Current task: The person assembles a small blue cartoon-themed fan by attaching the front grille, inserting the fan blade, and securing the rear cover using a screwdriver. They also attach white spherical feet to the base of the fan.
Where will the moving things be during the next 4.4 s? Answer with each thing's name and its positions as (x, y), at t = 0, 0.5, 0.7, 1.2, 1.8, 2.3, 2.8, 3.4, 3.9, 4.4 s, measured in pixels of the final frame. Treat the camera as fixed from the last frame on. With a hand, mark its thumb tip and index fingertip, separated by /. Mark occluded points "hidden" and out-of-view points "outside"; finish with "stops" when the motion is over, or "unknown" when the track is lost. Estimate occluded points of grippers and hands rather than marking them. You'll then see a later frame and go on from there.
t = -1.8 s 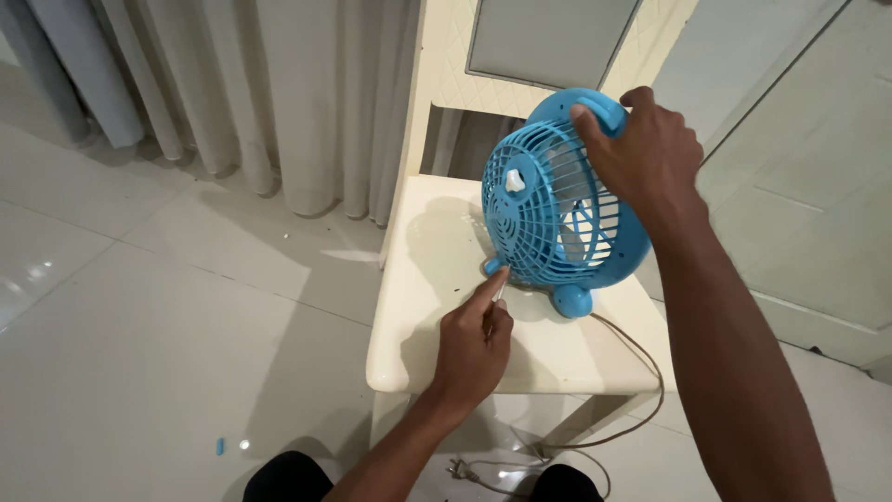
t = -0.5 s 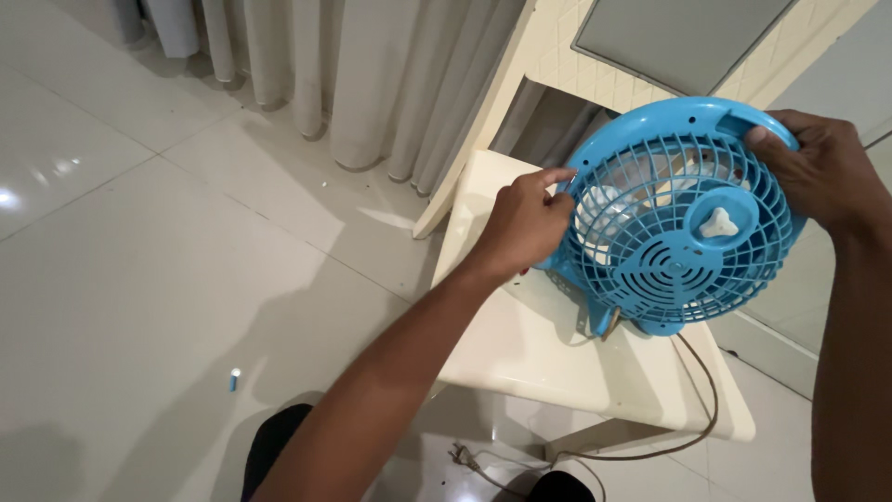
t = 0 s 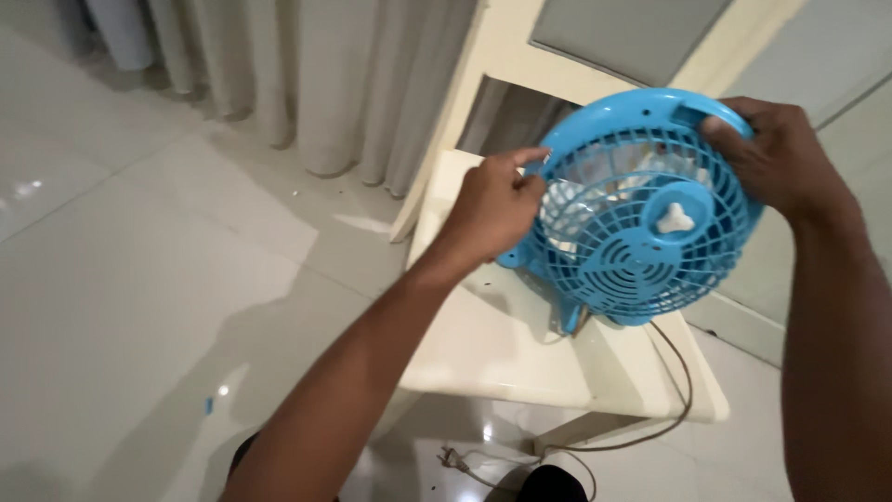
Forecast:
small yellow screwdriver: hidden hidden hidden hidden hidden hidden (608, 139) (624, 138) (629, 133) (616, 143)
left hand: (535, 183)/(547, 152) (599, 150)/(611, 121) (619, 142)/(630, 115) (627, 153)/(633, 141) (619, 155)/(619, 146) (606, 156)/(605, 137) (614, 147)/(598, 123) (626, 153)/(606, 131) (625, 159)/(616, 134) (624, 163)/(601, 143)
right hand: (701, 124)/(701, 128) (736, 101)/(693, 135) (729, 102)/(692, 144) (718, 104)/(687, 135) (719, 106)/(681, 134) (691, 122)/(676, 112) (660, 117)/(669, 120) stops

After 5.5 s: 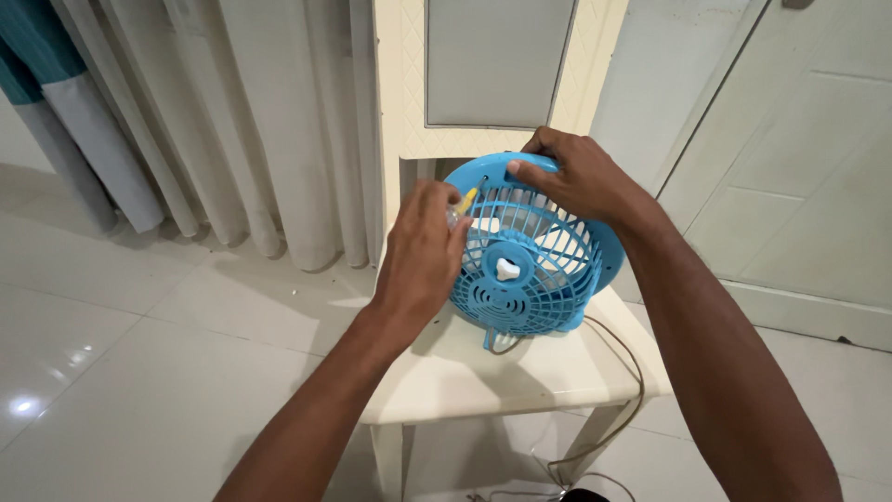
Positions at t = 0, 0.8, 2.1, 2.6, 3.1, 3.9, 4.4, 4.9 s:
left hand: (467, 212)/(453, 196) (469, 225)/(475, 210) (469, 215)/(467, 194) (454, 221)/(465, 203) (455, 219)/(461, 207) (456, 215)/(456, 207) (465, 217)/(471, 202) (459, 219)/(468, 201)

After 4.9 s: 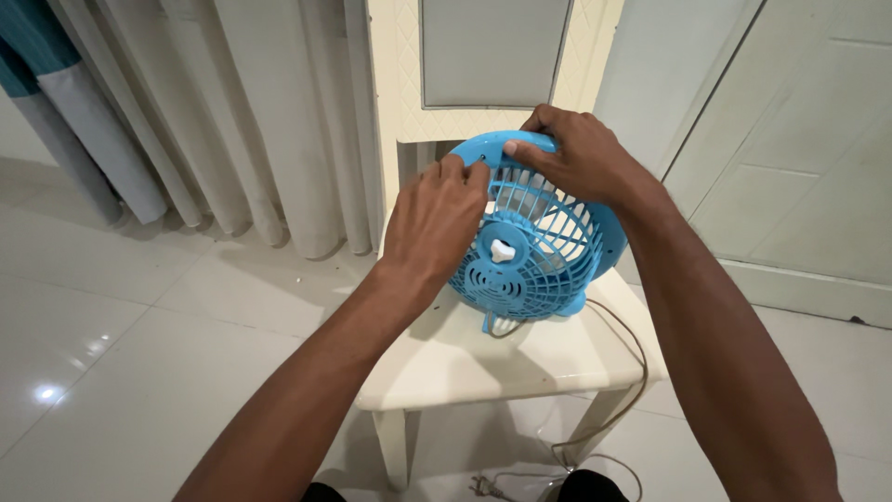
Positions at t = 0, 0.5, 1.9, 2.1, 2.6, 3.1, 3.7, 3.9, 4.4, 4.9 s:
blue cartoon-themed fan: (527, 229) (527, 222) (537, 216) (528, 215) (517, 206) (513, 210) (511, 203) stops
small yellow screwdriver: hidden (471, 165) (485, 263) (470, 260) (436, 222) (423, 230) (418, 255) (425, 252) (418, 250) (464, 309)
left hand: (459, 198)/(468, 178) (454, 188)/(467, 173) (538, 280)/(483, 246) (511, 266)/(475, 235) (442, 222)/(450, 220) (419, 233)/(438, 227) (456, 269)/(435, 245) (456, 258)/(440, 234) (419, 271)/(416, 235) (450, 316)/(458, 301)
right hand: (507, 150)/(529, 139) (529, 165)/(529, 132) (620, 206)/(583, 222) (592, 230)/(570, 239) (493, 265)/(505, 241) (562, 239)/(590, 220) (549, 271)/(566, 252) (552, 274)/(572, 254) (553, 280)/(574, 257) (552, 286)/(572, 252)

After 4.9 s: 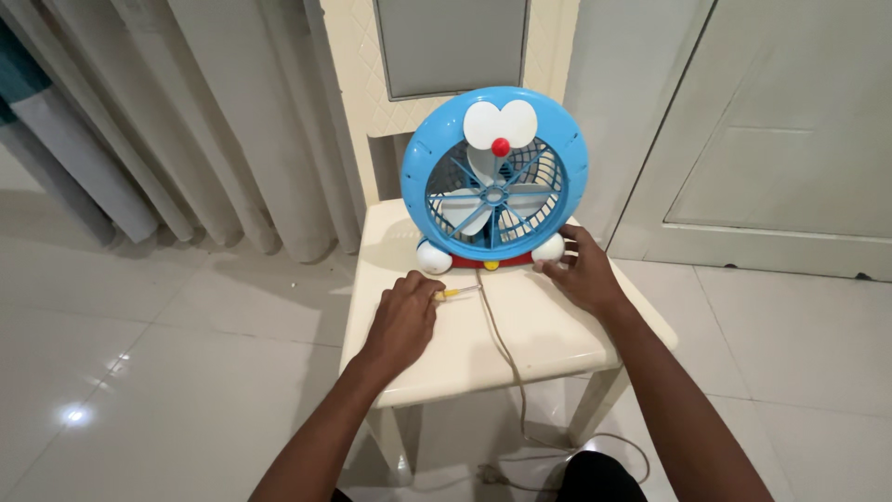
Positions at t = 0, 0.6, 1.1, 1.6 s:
right hand: (537, 264)/(555, 229) (537, 265)/(559, 228) (538, 260)/(560, 227) (560, 257)/(588, 229)

